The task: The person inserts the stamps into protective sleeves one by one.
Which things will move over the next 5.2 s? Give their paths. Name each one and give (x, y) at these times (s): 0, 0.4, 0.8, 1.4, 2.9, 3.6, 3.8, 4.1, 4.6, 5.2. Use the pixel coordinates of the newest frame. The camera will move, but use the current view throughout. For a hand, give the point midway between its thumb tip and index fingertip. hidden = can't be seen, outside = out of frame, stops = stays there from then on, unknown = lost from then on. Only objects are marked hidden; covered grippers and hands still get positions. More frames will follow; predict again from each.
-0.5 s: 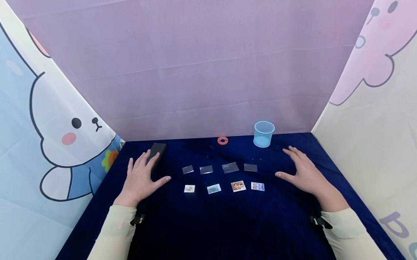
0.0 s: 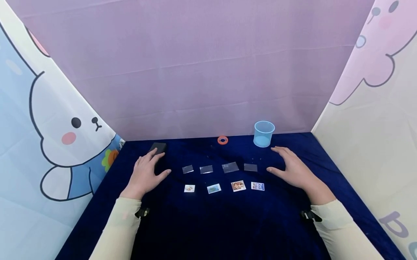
clear plastic sleeve: (188, 170) (188, 170) (188, 170) (188, 170) (188, 169) (181, 165) (178, 162) (174, 157) (170, 154) (168, 150)
left hand: (165, 162) (168, 161) (172, 160) (177, 162) (182, 170) (175, 166) (173, 163) (170, 159) (166, 154) (164, 151)
right hand: (269, 159) (261, 159) (254, 159) (245, 161) (226, 168) (222, 169) (220, 170) (215, 171) (207, 176) (196, 179)

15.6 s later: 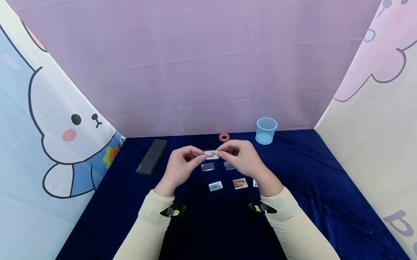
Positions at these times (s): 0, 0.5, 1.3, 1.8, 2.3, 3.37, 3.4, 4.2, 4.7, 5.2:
clear plastic sleeve: (209, 155) (209, 154) (210, 156) (209, 154) (205, 153) (190, 147) (190, 147) (187, 153) (185, 159) (186, 164)
white stamp with orange picture: (211, 155) (211, 154) (211, 156) (209, 154) (206, 153) (190, 147) (190, 147) (187, 153) (185, 159) (186, 164)
left hand: (204, 156) (204, 155) (205, 156) (204, 155) (199, 153) (185, 148) (185, 148) (182, 153) (180, 158) (180, 163)
right hand: (216, 153) (215, 154) (215, 156) (216, 154) (218, 153) (220, 157) (220, 157) (218, 165) (218, 171) (217, 177)

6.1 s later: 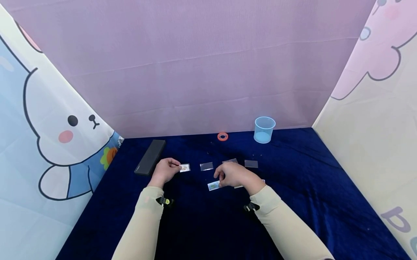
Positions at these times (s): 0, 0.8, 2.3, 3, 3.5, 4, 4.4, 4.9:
blue-green stamp: (214, 186) (215, 185) (219, 175) (226, 158) (233, 149) (240, 143) (242, 141) (243, 140)
left hand: (179, 167) (179, 168) (181, 165) (190, 162) (197, 162) (202, 163) (202, 164) (202, 167)
right hand: (215, 183) (215, 184) (221, 174) (227, 156) (235, 147) (242, 141) (245, 139) (246, 139)

